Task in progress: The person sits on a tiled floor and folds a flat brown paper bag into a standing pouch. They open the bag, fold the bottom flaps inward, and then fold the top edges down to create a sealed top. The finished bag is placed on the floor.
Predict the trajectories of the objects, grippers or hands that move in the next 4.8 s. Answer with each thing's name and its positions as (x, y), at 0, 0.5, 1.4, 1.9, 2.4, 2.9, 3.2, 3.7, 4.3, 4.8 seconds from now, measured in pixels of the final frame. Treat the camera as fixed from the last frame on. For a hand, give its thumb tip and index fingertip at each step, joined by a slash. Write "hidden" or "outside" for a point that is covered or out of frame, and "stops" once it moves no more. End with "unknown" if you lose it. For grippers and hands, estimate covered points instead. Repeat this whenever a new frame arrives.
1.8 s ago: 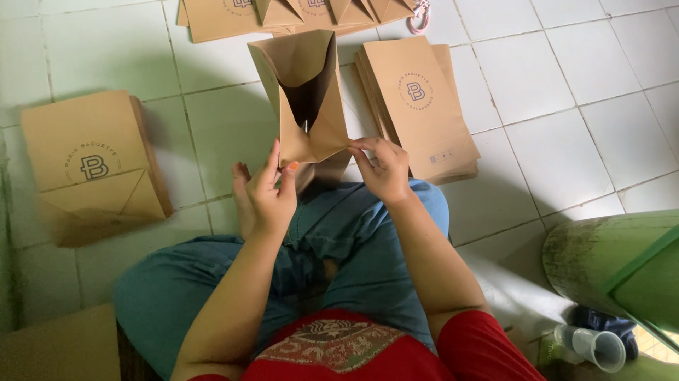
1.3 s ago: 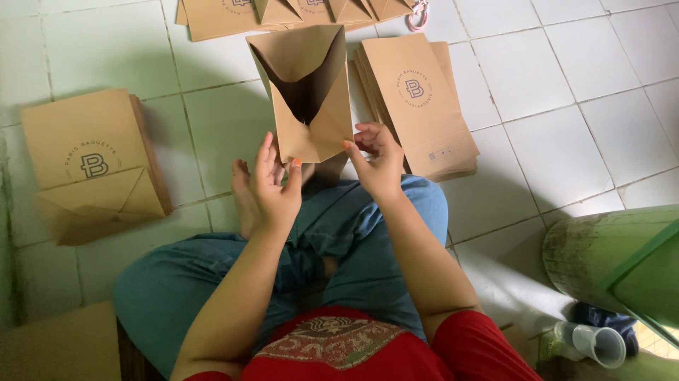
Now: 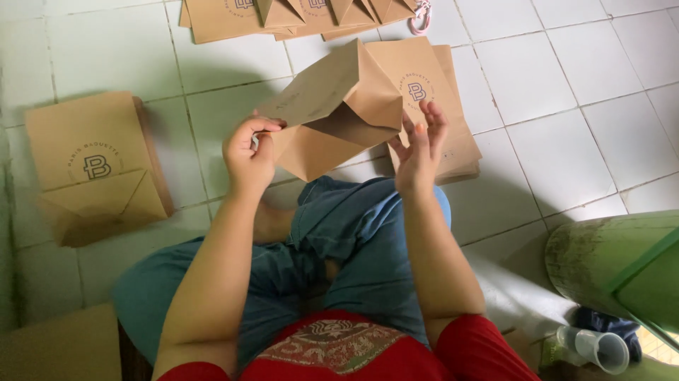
brown paper bag with blue logo: (334, 111) (305, 154) (307, 153) (301, 129) (309, 106) (314, 117) (319, 117) (286, 100) (304, 116) (299, 122)
left hand: (265, 132)/(278, 133) (268, 180)/(252, 161) (268, 182)/(250, 165) (238, 156)/(215, 140) (254, 135)/(240, 127) (297, 133)/(300, 136) (308, 145)/(299, 140) (278, 120)/(269, 129) (288, 100)/(279, 63) (306, 47)/(303, 63)
right hand: (421, 122)/(431, 105) (365, 167)/(365, 155) (360, 156)/(361, 152) (376, 140)/(384, 106) (368, 124)/(375, 127) (348, 134)/(352, 130) (352, 140)/(360, 135) (320, 139)/(348, 104) (353, 100)/(371, 108) (337, 88)/(357, 108)

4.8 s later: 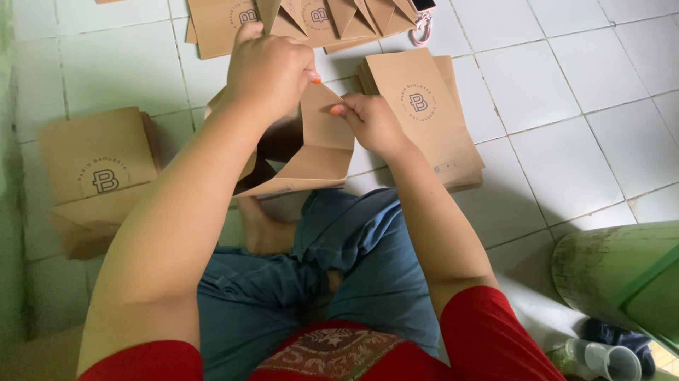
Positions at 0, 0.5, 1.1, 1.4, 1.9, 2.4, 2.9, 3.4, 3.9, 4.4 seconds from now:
brown paper bag with blue logo: (297, 138) (296, 176) (295, 157) (300, 140) (288, 123) (294, 117) (297, 114) (300, 118) (293, 120) (284, 114)
left hand: (304, 66)/(301, 82) (256, 158)/(263, 128) (251, 182)/(235, 157) (263, 178)/(251, 150) (263, 179)/(254, 158) (252, 173)/(254, 163) (267, 167)/(260, 157) (261, 170)/(260, 162) (251, 166)/(254, 168) (304, 211)/(300, 214)
right hand: (334, 105)/(355, 123) (343, 133)/(339, 132) (343, 152)/(344, 156) (347, 142)/(344, 142) (347, 152)/(340, 145) (343, 149)/(333, 141) (341, 146)/(336, 138) (347, 156)/(345, 153) (339, 149)/(336, 149) (331, 151)/(332, 146)

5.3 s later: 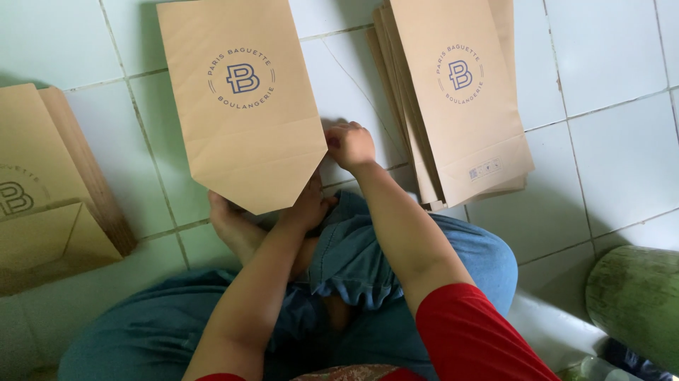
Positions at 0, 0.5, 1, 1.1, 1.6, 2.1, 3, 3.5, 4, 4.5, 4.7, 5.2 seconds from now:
left hand: (337, 193)/(314, 155) (339, 198)/(315, 157) (341, 195)/(317, 158) (339, 196)/(318, 162) (339, 195)/(318, 158) (340, 194)/(315, 156) (335, 188)/(321, 176) (340, 191)/(319, 156) (352, 161)/(358, 147) (316, 139)/(302, 112) (327, 161)/(300, 114) (305, 157)/(307, 122)
right hand: (324, 147)/(327, 141) (329, 147)/(326, 138) (317, 142)/(321, 140) (313, 141)/(319, 140) (313, 141)/(316, 139) (317, 138)/(312, 127) (322, 131)/(315, 117) (317, 127)/(316, 127) (324, 118)/(311, 116) (319, 123)/(316, 121) stops

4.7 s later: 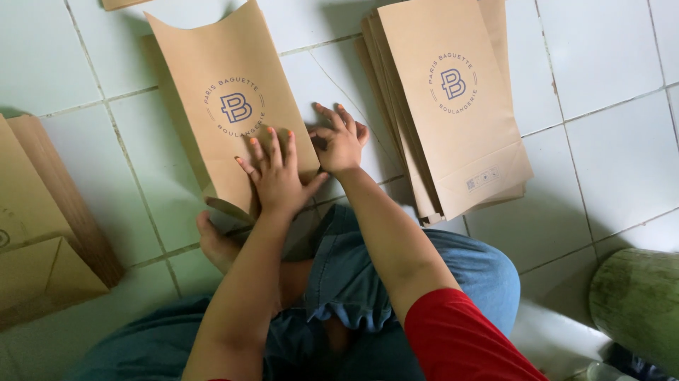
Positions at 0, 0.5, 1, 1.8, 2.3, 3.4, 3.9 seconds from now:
left hand: (320, 179)/(291, 132) (298, 174)/(298, 140) (300, 165)/(300, 139) (326, 169)/(293, 141) (312, 173)/(297, 142) (313, 168)/(302, 146) (321, 195)/(307, 162)
right hand: (310, 140)/(308, 138) (309, 144)/(306, 139) (312, 147)/(308, 136) (314, 142)/(308, 131) (315, 161)/(310, 143) (321, 146)/(310, 131) (308, 157)/(299, 141)

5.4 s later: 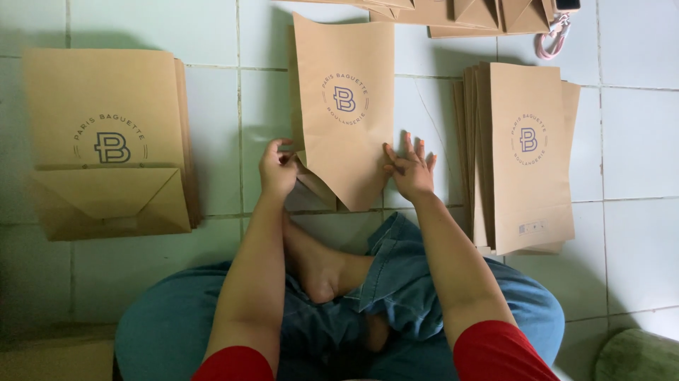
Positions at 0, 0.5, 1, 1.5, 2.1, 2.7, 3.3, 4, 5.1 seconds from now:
left hand: (294, 158)/(291, 144) (299, 156)/(296, 139) (299, 149)/(290, 135) (298, 150)/(299, 145) (305, 149)/(294, 136) (301, 153)/(302, 145) (306, 156)/(304, 148) (308, 152)/(300, 148) (301, 169)/(289, 159)
right hand: (382, 166)/(384, 147) (382, 164)/(386, 145) (382, 165)/(386, 145) (345, 165)/(341, 142) (328, 179)/(326, 152) (321, 185)/(311, 161) (321, 187)/(308, 165) (317, 195)/(307, 169) (315, 194)/(306, 168)

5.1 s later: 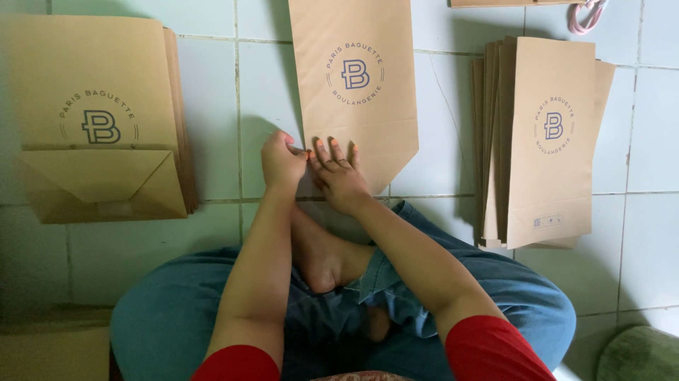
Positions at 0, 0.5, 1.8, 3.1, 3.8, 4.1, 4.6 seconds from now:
left hand: (304, 156)/(292, 145) (304, 156)/(290, 146) (349, 152)/(324, 122) (338, 151)/(313, 118) (351, 148)/(312, 116) (339, 150)/(314, 115) (321, 193)/(321, 137)
right hand: (319, 183)/(310, 155) (308, 190)/(306, 159) (358, 155)/(379, 119) (313, 153)/(312, 117) (347, 156)/(345, 114) (386, 194)/(385, 134) (388, 187)/(394, 131)

